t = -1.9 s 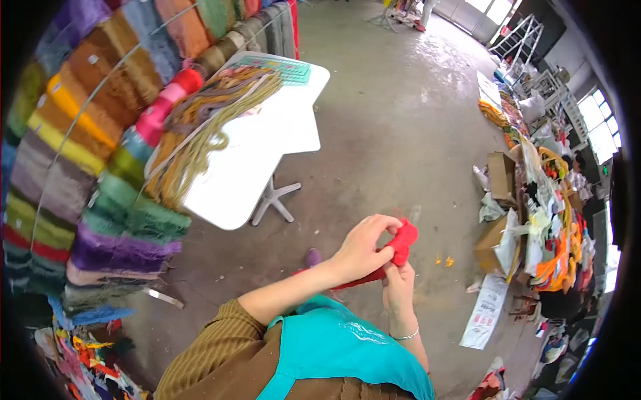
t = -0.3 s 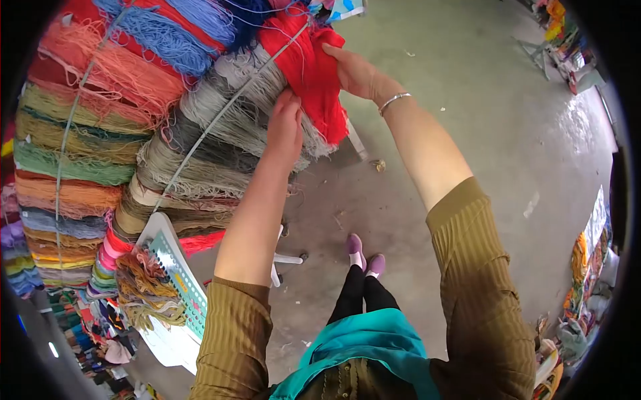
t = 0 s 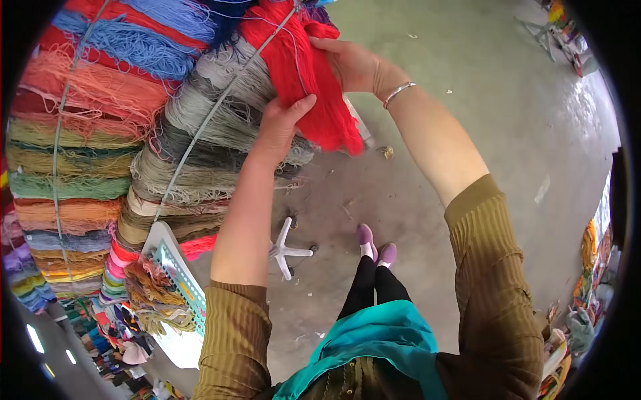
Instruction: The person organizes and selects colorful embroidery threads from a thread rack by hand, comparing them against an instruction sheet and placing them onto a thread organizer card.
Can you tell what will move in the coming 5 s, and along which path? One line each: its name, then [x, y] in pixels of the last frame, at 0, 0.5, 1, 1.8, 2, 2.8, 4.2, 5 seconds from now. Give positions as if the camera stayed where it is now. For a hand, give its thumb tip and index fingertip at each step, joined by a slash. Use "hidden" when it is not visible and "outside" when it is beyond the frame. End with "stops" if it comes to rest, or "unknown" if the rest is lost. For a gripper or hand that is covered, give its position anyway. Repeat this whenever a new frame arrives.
large red thread skein: [325, 100] [383, 87] [336, 344] [249, 397] [239, 399] [228, 399] outside outside
left hand: [308, 95]/[309, 84] [320, 132]/[303, 108] [315, 317]/[319, 299] outside outside/[239, 398] outside/[227, 398] outside/[193, 392] outside/[180, 396]
right hand: [312, 39]/[291, 51] [382, 99]/[375, 101] [360, 349]/[349, 347] [252, 385]/[247, 377] outside/[231, 389] outside/[225, 394] outside outside

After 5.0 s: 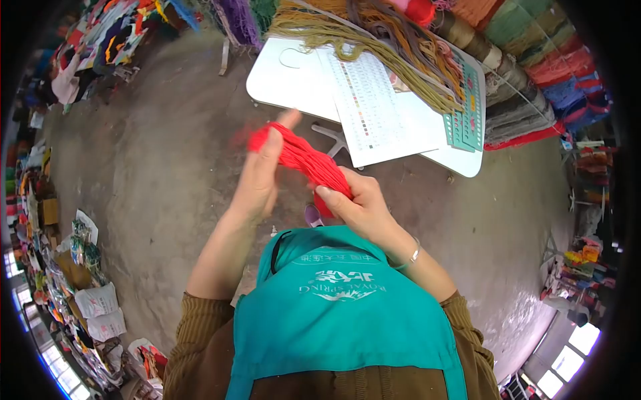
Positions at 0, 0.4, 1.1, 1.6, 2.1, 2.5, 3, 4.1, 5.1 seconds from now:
large red thread skein: [303, 160] [290, 172] [300, 150] [305, 149] [314, 158] [304, 153] [299, 152] [297, 153] [311, 171]
left hand: [270, 129]/[306, 120] [278, 135]/[311, 123] [323, 147]/[323, 116] [320, 153]/[329, 118] [309, 141]/[329, 121] [331, 156]/[329, 123] [327, 155]/[321, 123] [316, 161]/[320, 135] [321, 152]/[333, 132]
right hand: [317, 197]/[315, 194] [331, 174]/[330, 163] [344, 154]/[342, 155] [359, 154]/[358, 157] [335, 158]/[335, 155] [344, 159]/[345, 163] [339, 161]/[339, 158] [350, 154]/[348, 153] [348, 163]/[345, 165]

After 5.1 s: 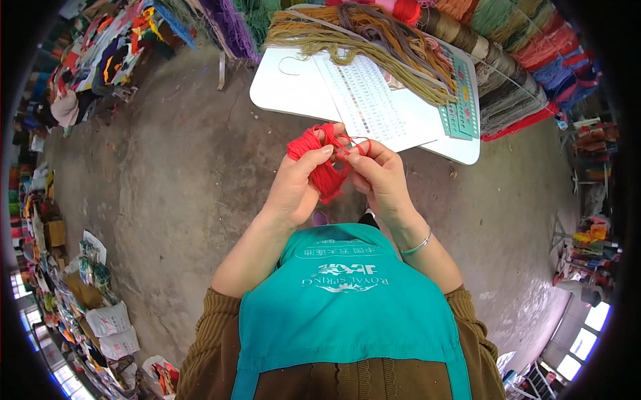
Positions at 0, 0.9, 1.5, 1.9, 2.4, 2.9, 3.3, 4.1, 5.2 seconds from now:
large red thread skein: [320, 165] [317, 160] [311, 149] [310, 150] [316, 161] [324, 164] [325, 164] [311, 150] [264, 183]
left hand: [328, 146]/[338, 128] [312, 137]/[335, 127] [327, 145]/[339, 129] [338, 155]/[338, 132] [325, 160]/[333, 147] [308, 136]/[347, 126] [320, 140]/[342, 129] [337, 155]/[338, 130] [197, 160]/[195, 171]
right hand: [354, 155]/[351, 158] [344, 155]/[340, 152] [348, 160]/[348, 160] [350, 160]/[358, 164] [375, 147]/[371, 150] [342, 155]/[341, 144] [352, 154]/[351, 153] [351, 160]/[352, 159] [504, 197]/[501, 201]

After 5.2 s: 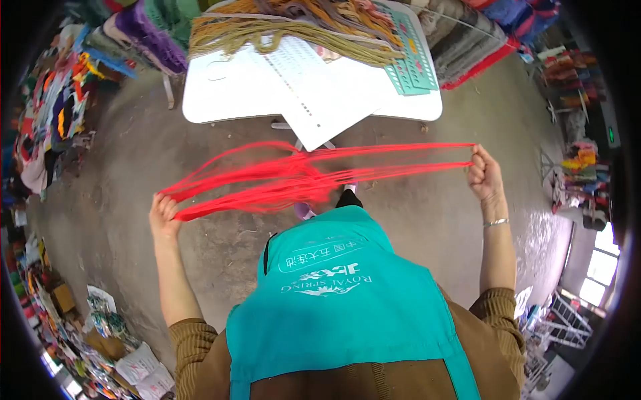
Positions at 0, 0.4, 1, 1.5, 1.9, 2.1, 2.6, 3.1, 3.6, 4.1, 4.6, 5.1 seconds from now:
large red thread skein: [225, 195] [195, 220] [301, 156] [341, 122] [285, 46] [261, 51] [256, 65] outside [382, 87] [365, 82] [367, 76] [345, 77]
thin bundle of red threads: [401, 160] [462, 175] [483, 89] [460, 66] [446, 66] [409, 41] [408, 41] [412, 31] [417, 73] [399, 62] [404, 61] [375, 66]
printed instruction sheet: [316, 90] [316, 90] [329, 87] [261, 42] outside outside outside outside stops
left hand: [156, 192]/[157, 204] [118, 228]/[123, 226] [288, 129]/[291, 128] [247, 123]/[208, 95] outside outside [257, 9]/[252, 11] [340, 6]/outside [408, 74]/[403, 77] [388, 63]/[380, 66] [391, 62]/[389, 66] [370, 64]/[367, 68]
right hand: [480, 146]/[477, 151] [529, 153]/[525, 156] [509, 75]/[508, 84] [462, 45]/[464, 51] [429, 36]/[427, 40] [407, 41]/[409, 43] [404, 41]/[408, 43] [414, 37]/[408, 38] [420, 82]/[420, 81] [399, 61]/[397, 61] [399, 62]/[399, 63] [395, 66]/[396, 64]

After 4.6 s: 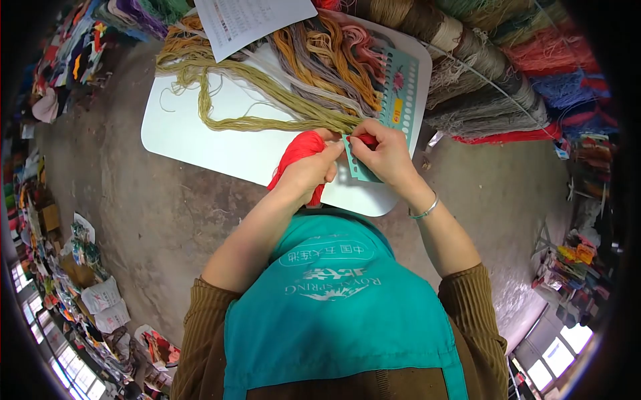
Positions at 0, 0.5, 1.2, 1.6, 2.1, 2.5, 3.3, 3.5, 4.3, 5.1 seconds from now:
large red thread skein: [301, 155] [275, 150] [292, 151] [295, 145] [183, 174] [240, 160] [147, 156] [151, 182] [209, 223] [310, 191]
thin bundle of red threads: [365, 140] [323, 140] [345, 137] [346, 140] [267, 149] [308, 148] [246, 139] [244, 139] [286, 147] [318, 140]
teal thread organizer card: [359, 163] [351, 163] [351, 166] [349, 168] [341, 167] [341, 169] [341, 157] [338, 157] [350, 146] [350, 146]
left hand: [340, 141]/[341, 142] [312, 138]/[312, 138] [333, 141]/[340, 153] [327, 144]/[334, 146] [202, 154]/[207, 148] [277, 155]/[271, 148] [146, 126]/[156, 129] [124, 172]/[140, 173] [190, 207]/[219, 172] [343, 193]/[331, 150]
right hand: [355, 141]/[358, 140] [349, 144]/[354, 140] [338, 138]/[350, 133] [337, 140]/[343, 130] [339, 158]/[344, 138] [342, 150]/[343, 143] [325, 156]/[335, 142] [326, 154]/[333, 140] [245, 212]/[242, 205] [359, 196]/[357, 196]

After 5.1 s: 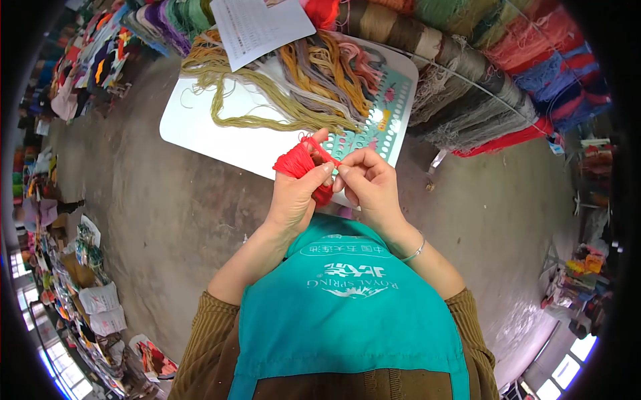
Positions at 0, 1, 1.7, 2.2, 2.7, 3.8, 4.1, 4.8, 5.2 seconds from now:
large red thread skein: [301, 165] [319, 170] [334, 180] [338, 176] [334, 183] [323, 170] [320, 168] [316, 166] [314, 167]
left hand: [329, 166]/[321, 135] [327, 177]/[344, 157] [337, 161]/[358, 150] [342, 159]/[361, 146] [319, 151]/[347, 145] [347, 171]/[349, 148] [344, 169]/[346, 145] [332, 173]/[341, 153] [334, 172]/[341, 148]
right hand: [343, 168]/[342, 168] [366, 179]/[363, 185] [350, 179]/[347, 171] [357, 168]/[357, 167] [399, 164]/[385, 160] [360, 172]/[357, 170] stops

